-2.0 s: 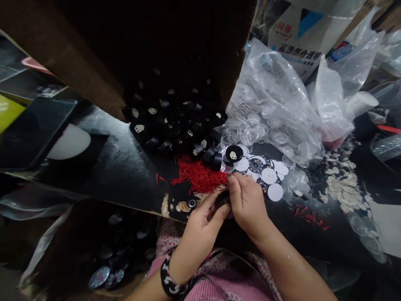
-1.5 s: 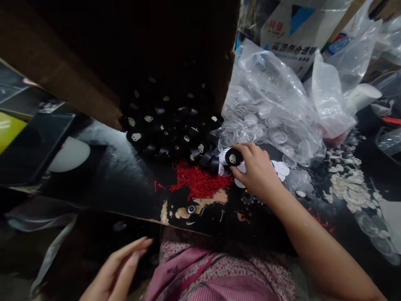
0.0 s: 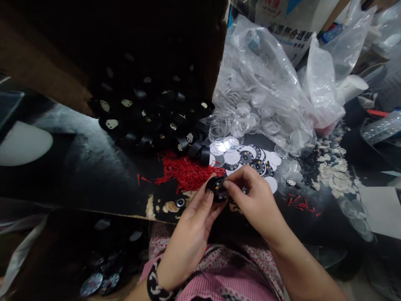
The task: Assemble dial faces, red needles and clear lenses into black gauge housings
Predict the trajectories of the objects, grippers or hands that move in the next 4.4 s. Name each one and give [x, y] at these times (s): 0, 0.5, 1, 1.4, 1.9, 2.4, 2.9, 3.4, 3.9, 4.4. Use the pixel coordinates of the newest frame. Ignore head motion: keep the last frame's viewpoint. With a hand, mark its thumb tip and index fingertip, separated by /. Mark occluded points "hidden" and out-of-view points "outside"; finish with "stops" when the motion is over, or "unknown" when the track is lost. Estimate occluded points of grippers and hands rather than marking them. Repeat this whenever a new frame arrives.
black gauge housing: [217, 189] [216, 196] [195, 200] [192, 192] [204, 191] [203, 197] [208, 191] [207, 188] [201, 192] [203, 201]
black printed dial face: [221, 189] [219, 195] [197, 200] [195, 191] [208, 190] [208, 196] [209, 191] [211, 188] [205, 189] hidden
red gauge needle: hidden hidden hidden [216, 189] [211, 195] [210, 201] [211, 194] [212, 188] hidden hidden
clear round lens: hidden hidden hidden hidden hidden hidden hidden hidden [205, 188] [207, 198]
left hand: [212, 189]/[215, 176] [221, 201]/[220, 185] [195, 198]/[197, 188] [191, 189]/[196, 178] [209, 196]/[209, 181] [208, 201]/[210, 187] [203, 194]/[210, 183] [202, 193]/[204, 177] [204, 190]/[210, 177] [215, 205]/[218, 186]
right hand: [228, 183]/[229, 185] [226, 195]/[231, 193] [221, 179]/[223, 180] [217, 190]/[220, 194] [217, 195]/[215, 200] [215, 202]/[220, 212] [216, 193]/[215, 195] [247, 135]/[242, 128] [217, 191]/[204, 176] [211, 180]/[214, 198]

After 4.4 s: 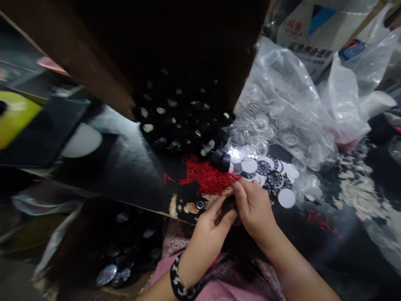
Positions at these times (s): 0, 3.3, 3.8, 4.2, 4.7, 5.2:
black smartphone: [49, 132] [74, 116] [70, 131] stops
left hand: [236, 211]/[238, 194] [83, 128]/[42, 103] [148, 137]/[139, 133] [177, 154]/[159, 136] [223, 207]/[225, 200] [220, 203]/[230, 197]

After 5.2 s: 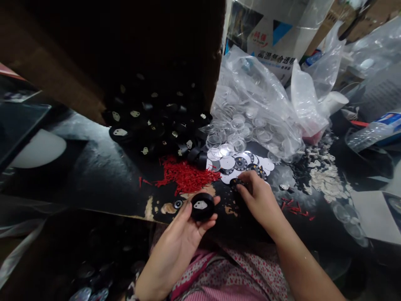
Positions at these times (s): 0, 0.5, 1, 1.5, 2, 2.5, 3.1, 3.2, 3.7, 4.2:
black gauge housing: [202, 207] [210, 200] [211, 203] [202, 210] [175, 188] [189, 191] [201, 192] [202, 192] [201, 195] [205, 194]
black printed dial face: [238, 186] [215, 201] [216, 204] [196, 195] [176, 186] [190, 190] [203, 190] [204, 190] [203, 193] [206, 194]
red gauge needle: hidden hidden hidden hidden hidden [207, 190] [205, 196] [205, 197] [205, 199] [207, 194]
left hand: [193, 199]/[205, 193] [207, 205]/[208, 188] [210, 210]/[211, 193] [196, 218]/[206, 200] [179, 188]/[180, 179] [189, 192]/[191, 183] [203, 198]/[201, 188] [204, 199]/[201, 189] [202, 202]/[202, 187] [205, 199]/[206, 186]
right hand: [237, 187]/[236, 180] [219, 195]/[221, 195] [218, 197]/[226, 198] [220, 203]/[215, 195] [214, 178]/[217, 179] [209, 194]/[211, 198] [211, 196]/[209, 201] [212, 198]/[210, 203] [211, 203]/[210, 205] [215, 192]/[212, 195]

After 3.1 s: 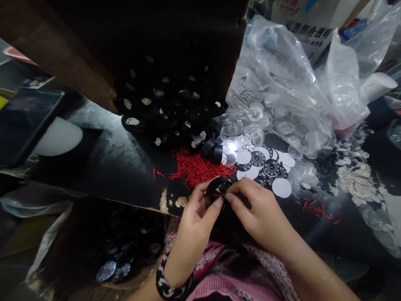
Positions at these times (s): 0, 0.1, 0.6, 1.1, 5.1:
left hand: [221, 196]/[219, 184] [222, 197]/[219, 186] [220, 199]/[219, 183] [223, 196]/[222, 181] [235, 213]/[245, 202]
right hand: [230, 194]/[228, 199] [231, 196]/[229, 202] [229, 201]/[228, 204] [233, 189]/[230, 192] [327, 198]/[318, 189]

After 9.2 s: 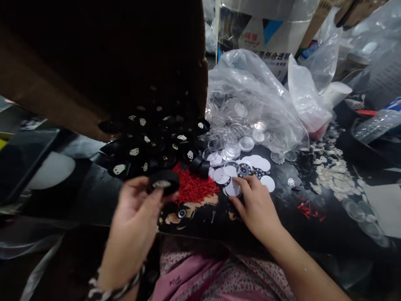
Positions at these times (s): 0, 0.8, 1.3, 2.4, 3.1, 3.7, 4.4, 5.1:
black gauge housing: [163, 183] [201, 204] [212, 207] [190, 213] [191, 210] [208, 204] [208, 205] [204, 204]
black printed dial face: hidden [225, 199] [215, 208] [191, 212] [192, 209] [210, 202] [210, 204] [205, 203]
left hand: [157, 184]/[153, 173] [191, 200]/[203, 188] [210, 211]/[212, 196] [189, 211]/[190, 201] [189, 210]/[193, 198] [211, 211]/[210, 198] [210, 213]/[209, 193] [195, 205]/[200, 196]
right hand: [233, 196]/[234, 180] [222, 212]/[217, 205] [222, 202]/[220, 200] [214, 194]/[218, 196] [217, 204]/[217, 208] [219, 209]/[218, 215] [217, 207]/[215, 210] [235, 168]/[234, 164]

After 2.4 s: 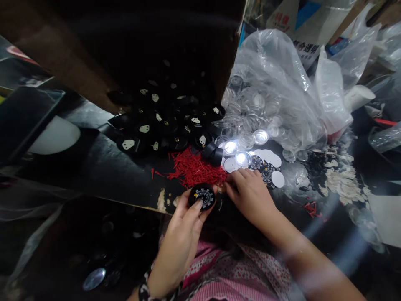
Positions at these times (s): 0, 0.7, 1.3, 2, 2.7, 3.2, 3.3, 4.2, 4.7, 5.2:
black gauge housing: [202, 198] [205, 195] [222, 191] [221, 193] [216, 191] [221, 198] [224, 201] [199, 226] [204, 232] hidden
black printed dial face: [203, 197] [207, 195] [224, 190] [223, 192] [217, 190] [221, 195] hidden hidden hidden hidden
red gauge needle: hidden [225, 193] [227, 197] [222, 193] [217, 190] hidden hidden hidden hidden hidden
clear round lens: hidden hidden hidden hidden [250, 160] [223, 194] [224, 200] [201, 234] hidden hidden
left hand: [202, 196]/[202, 187] [204, 194]/[206, 183] [226, 198]/[223, 186] [224, 200]/[222, 181] [208, 191]/[212, 183] [224, 197]/[226, 182] [230, 203]/[231, 187] [192, 228]/[197, 214] [193, 205]/[205, 221] [109, 190]/[112, 179]
right hand: [225, 183]/[228, 185] [230, 193]/[230, 196] [233, 197]/[232, 203] [231, 195]/[228, 198] [248, 159]/[246, 155] [228, 190]/[219, 185] [228, 181]/[229, 192] [204, 227]/[208, 223] [200, 241]/[216, 244] [191, 245]/[189, 243]

